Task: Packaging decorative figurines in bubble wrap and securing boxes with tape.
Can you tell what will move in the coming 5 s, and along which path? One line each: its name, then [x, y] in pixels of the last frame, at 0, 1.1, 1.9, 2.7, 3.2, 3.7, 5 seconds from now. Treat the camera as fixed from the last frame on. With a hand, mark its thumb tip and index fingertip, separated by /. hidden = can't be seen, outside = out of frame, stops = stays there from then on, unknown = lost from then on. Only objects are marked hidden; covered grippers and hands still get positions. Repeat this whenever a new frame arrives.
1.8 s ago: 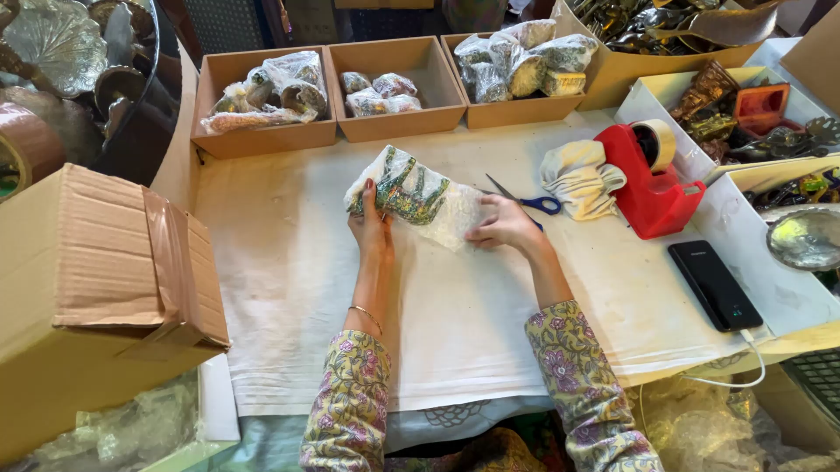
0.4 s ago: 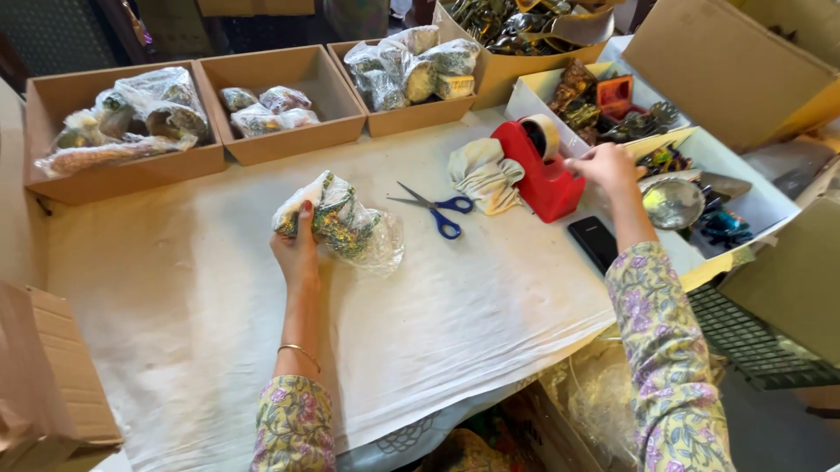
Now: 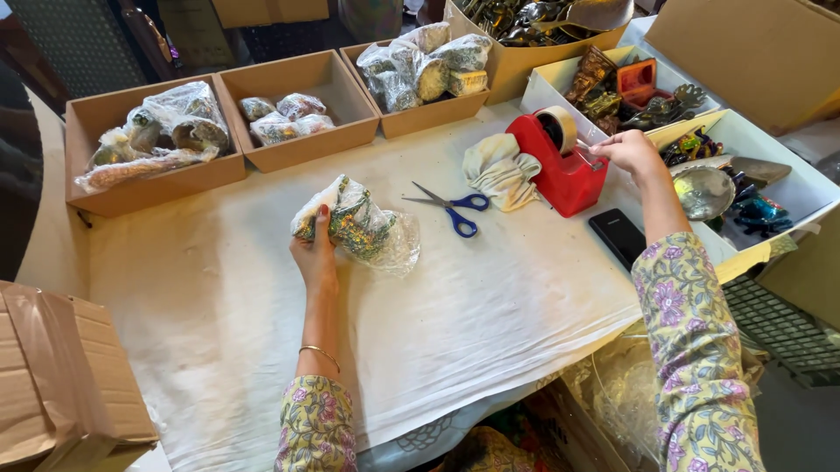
small piece of clear tape: [585, 152] [622, 168] [630, 174] [370, 177] [349, 195] [364, 192] [366, 193]
right hand: [592, 152]/[597, 150] [611, 169]/[630, 160] [611, 172]/[636, 168] [357, 184]/[373, 149] [339, 206]/[357, 167] [347, 195]/[365, 184] [347, 195]/[362, 186]

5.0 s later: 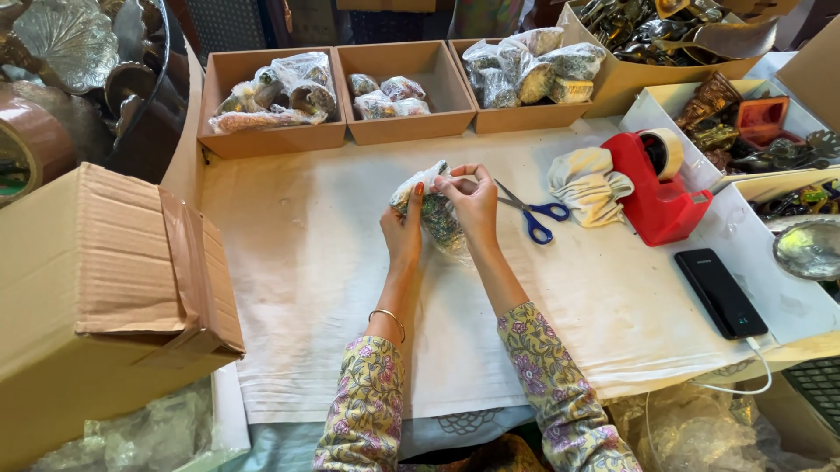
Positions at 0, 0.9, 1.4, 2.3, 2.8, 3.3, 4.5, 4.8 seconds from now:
small piece of clear tape: [457, 180] [455, 182] [455, 178] [440, 156] [436, 152] [416, 158] [413, 164] [412, 165]
left hand: [418, 187]/[422, 188] [421, 187]/[425, 191] [431, 191]/[428, 187] [426, 189]/[425, 189] [404, 188]/[416, 179] [419, 173]/[409, 158] [377, 153]/[371, 153] [408, 175]/[407, 168]
right hand: [439, 178]/[454, 172] [447, 177]/[455, 173] [443, 178]/[460, 176] [434, 191]/[442, 155] [439, 195]/[449, 149] [425, 204]/[432, 156] [427, 200]/[430, 160] [424, 205]/[421, 166]

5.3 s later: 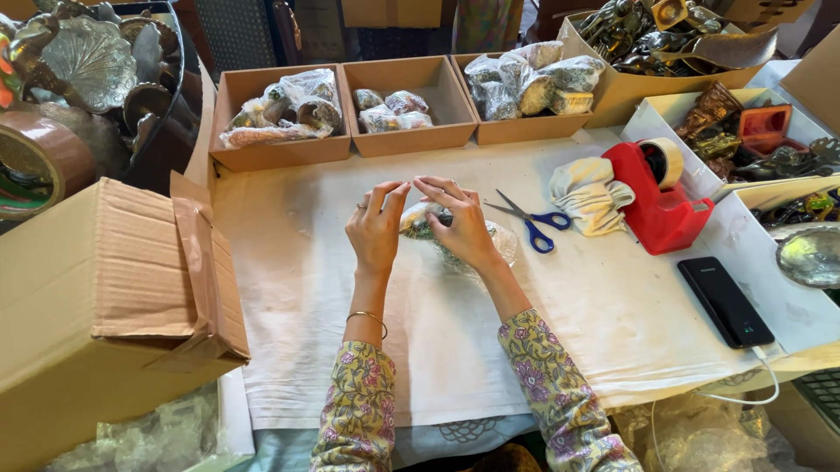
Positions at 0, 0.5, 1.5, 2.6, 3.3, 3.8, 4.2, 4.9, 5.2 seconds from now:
small piece of clear tape: [412, 184] [395, 182] [406, 186] [407, 179] [409, 175] [405, 181] hidden hidden hidden
left hand: [402, 194]/[405, 185] [394, 181]/[392, 167] [407, 184]/[393, 177] [404, 184]/[400, 169] [403, 171]/[399, 162] [402, 181]/[405, 178] [395, 178]/[394, 182] [372, 470]/[378, 458] unknown

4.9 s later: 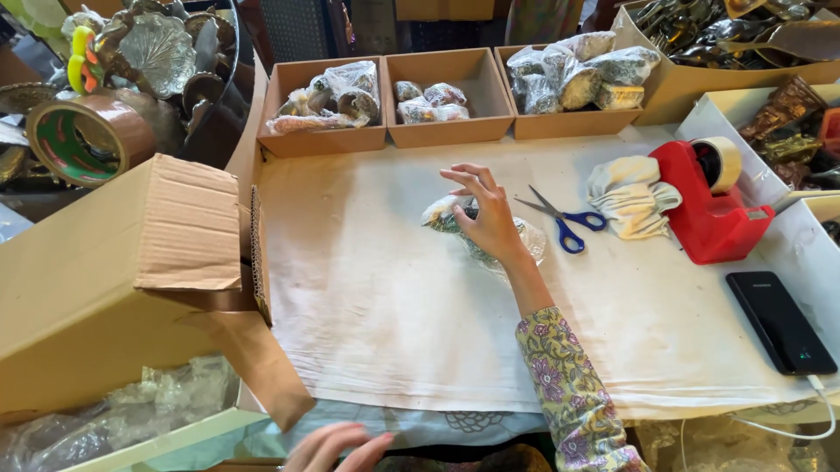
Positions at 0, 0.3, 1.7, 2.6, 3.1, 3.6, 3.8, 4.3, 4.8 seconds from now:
green patterned figurine in bubble wrap: [466, 220] [465, 214] [464, 217] [465, 218] [466, 217] [466, 217] [469, 221] [469, 227] [483, 228]
strip of brown packing tape: [262, 363] [262, 363] [255, 357] [258, 363] [248, 366] [259, 357] [285, 340] [301, 293] [314, 254]
right hand: [454, 209]/[443, 173] [454, 206]/[443, 171] [454, 207]/[443, 172] [453, 208]/[442, 172] [454, 208]/[442, 173] [454, 206]/[443, 172] [455, 203]/[443, 176] [447, 212]/[449, 187] [356, 231]/[355, 220]

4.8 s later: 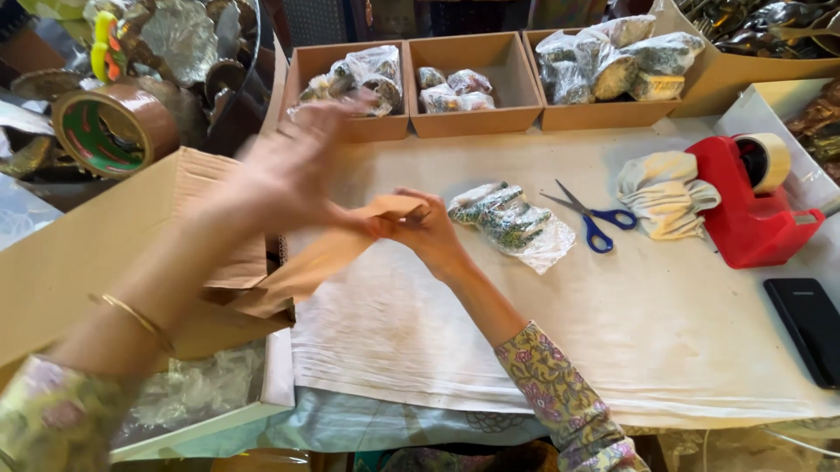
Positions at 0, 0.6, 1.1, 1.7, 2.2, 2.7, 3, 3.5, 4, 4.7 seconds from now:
strip of brown packing tape: [335, 249] [293, 213] [281, 207] [270, 211] [269, 229] [271, 234] stops
long brown cardboard box: [131, 269] [152, 264] [155, 253] [148, 249] [146, 253] [140, 261] [135, 259] [134, 275] [132, 270] [126, 264]
left hand: [375, 229]/[358, 99] [276, 230]/[255, 153] [254, 204]/[247, 152] [269, 231]/[260, 142] [266, 231]/[257, 147] [266, 233]/[254, 144] [266, 236]/[254, 147] [265, 242]/[253, 152] [268, 238]/[249, 150] [265, 227]/[262, 146]
right hand: [377, 225]/[376, 214] [314, 188]/[316, 178] [283, 188]/[280, 180] [263, 180]/[265, 182] [264, 182]/[263, 154] [266, 169]/[239, 192] [275, 178]/[261, 159] [273, 158]/[238, 180] [305, 154]/[243, 163] [245, 324]/[263, 183]

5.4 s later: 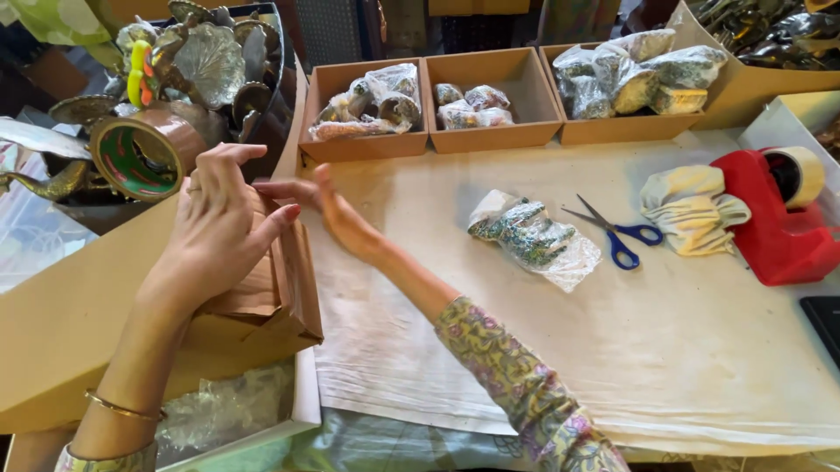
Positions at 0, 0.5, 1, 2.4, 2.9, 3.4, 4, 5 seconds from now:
green patterned figurine in bubble wrap: [532, 237] [532, 237] [532, 237] [515, 224] [518, 219] [517, 244] [528, 260] [532, 271]
long brown cardboard box: [155, 304] [176, 296] [166, 290] [178, 286] stops
left hand: [294, 214]/[255, 147] [287, 196]/[266, 150] [294, 194]/[268, 148] [511, 334]/[497, 271] [479, 220]/[450, 193] [480, 214]/[462, 202] [489, 221]/[494, 214] [502, 230]/[502, 203]
right hand: [325, 180]/[270, 186] [307, 165]/[254, 202] [327, 203]/[302, 223] [533, 238]/[536, 212] [536, 226]/[541, 202] [526, 230]/[541, 196] [527, 222]/[531, 207] [525, 229]/[519, 220]

